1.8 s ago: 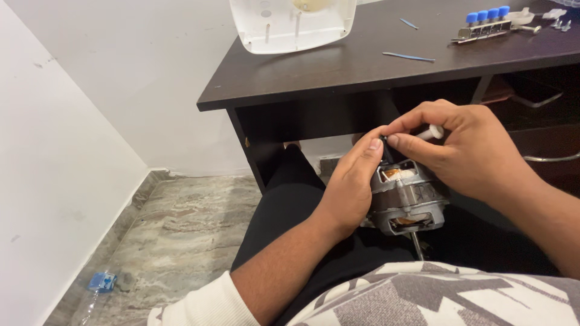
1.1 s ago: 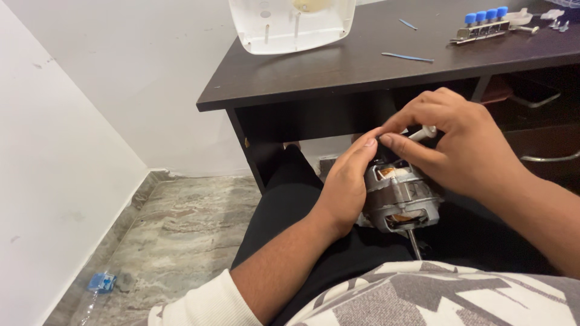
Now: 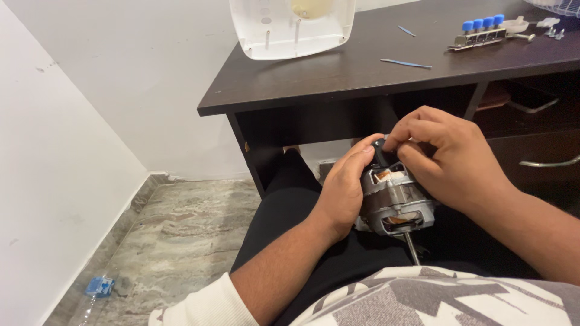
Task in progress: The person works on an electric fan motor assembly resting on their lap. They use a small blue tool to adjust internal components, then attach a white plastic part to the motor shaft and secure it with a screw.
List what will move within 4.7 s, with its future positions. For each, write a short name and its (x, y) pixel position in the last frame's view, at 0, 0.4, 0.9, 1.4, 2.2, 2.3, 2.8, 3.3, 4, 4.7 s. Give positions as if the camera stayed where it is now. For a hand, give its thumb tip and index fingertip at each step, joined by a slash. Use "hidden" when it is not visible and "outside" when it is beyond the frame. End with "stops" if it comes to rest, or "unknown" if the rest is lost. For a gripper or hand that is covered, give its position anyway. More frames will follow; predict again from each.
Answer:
metal fan motor assembly: (395, 194) (395, 196) (397, 191) (387, 199) (384, 191) (385, 190) (383, 189) (380, 198) (383, 194) (388, 196)
long thin blue tool: (407, 63) (407, 63) (407, 63) (407, 63) (407, 63) (410, 65) (417, 71) (385, 140) (400, 139) (405, 128)
left hand: (366, 151)/(390, 141) (366, 151)/(390, 141) (369, 149)/(387, 158) (357, 157)/(374, 168) (357, 148)/(375, 147) (357, 148)/(375, 146) (357, 145)/(378, 143) (349, 153)/(371, 153) (355, 143)/(381, 146) (356, 141)/(386, 141)
right hand: (403, 146)/(393, 148) (401, 150)/(392, 149) (298, 200)/(278, 204) (264, 192)/(247, 192) (414, 79)/(423, 66) (416, 84)/(423, 67) (422, 82)/(425, 70) (396, 127)/(392, 129) (404, 133)/(402, 132) (414, 122)/(411, 125)

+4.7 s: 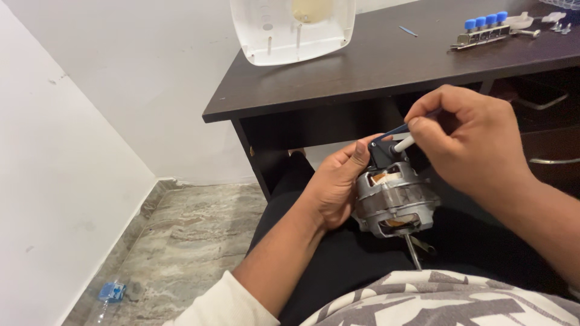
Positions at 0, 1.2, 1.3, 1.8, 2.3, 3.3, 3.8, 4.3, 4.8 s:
metal fan motor assembly: (394, 195) (425, 212) (424, 212) (428, 216) (433, 219) (463, 143) (399, 199) (401, 238) (398, 239)
long thin blue tool: (405, 127) (488, 140) (489, 143) (503, 139) (492, 150) (561, 67) (520, 145) (485, 201) (470, 196)
left hand: (362, 140)/(391, 139) (438, 157)/(433, 155) (432, 157)/(429, 159) (434, 154)/(434, 150) (470, 188)/(434, 163) (487, 117)/(493, 62) (447, 183)/(456, 158) (446, 224)/(440, 208) (429, 215)/(428, 195)
right hand: (419, 120)/(416, 123) (494, 146)/(489, 147) (494, 149)/(490, 148) (499, 151)/(492, 149) (494, 154)/(491, 156) (557, 79)/(546, 74) (498, 156)/(500, 142) (477, 198)/(479, 212) (462, 193)/(458, 215)

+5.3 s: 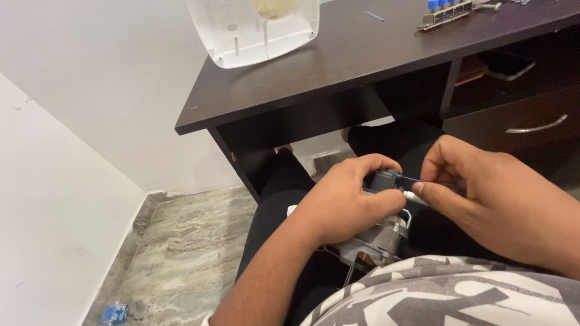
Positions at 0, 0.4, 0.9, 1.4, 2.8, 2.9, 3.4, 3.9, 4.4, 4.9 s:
metal fan motor assembly: (373, 231) (376, 234) (383, 237) (383, 237) (375, 240) (372, 236) (371, 239) (373, 243) (371, 241) (369, 240)
long thin blue tool: (417, 181) (417, 180) (450, 191) (430, 187) (421, 190) (418, 189) (405, 183) (432, 192) (436, 189) (401, 185)
left hand: (401, 203)/(398, 180) (409, 205)/(399, 176) (418, 213)/(404, 184) (413, 213)/(400, 183) (408, 214)/(415, 185) (398, 208)/(404, 183) (402, 204)/(400, 175) (397, 212)/(398, 179) (400, 208)/(379, 213) (398, 209)/(382, 216)
right hand: (418, 190)/(435, 186) (428, 185)/(434, 192) (458, 188)/(446, 186) (442, 194)/(448, 197) (429, 202)/(433, 202) (419, 199)/(420, 191) (412, 188)/(420, 200) (429, 185)/(426, 197) (424, 202)/(427, 196) (409, 201)/(412, 183)

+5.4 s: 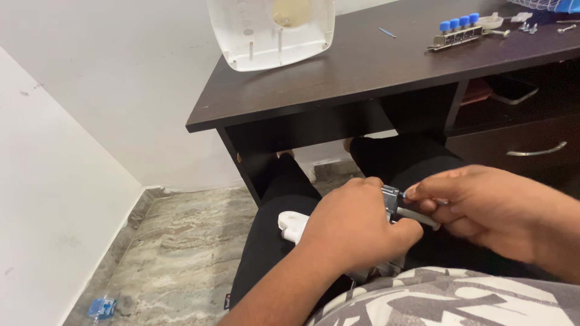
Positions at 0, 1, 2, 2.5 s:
metal fan motor assembly: (370, 246) (357, 227) (360, 185) (372, 187)
long thin blue tool: (408, 196) (454, 186) (457, 165) (405, 131)
left hand: (408, 229)/(374, 219) (370, 193)/(373, 195) (331, 156)/(368, 153) (340, 158)/(371, 162)
right hand: (423, 192)/(413, 208) (457, 167)/(436, 170) (440, 164)/(418, 174) (375, 136)/(374, 127)

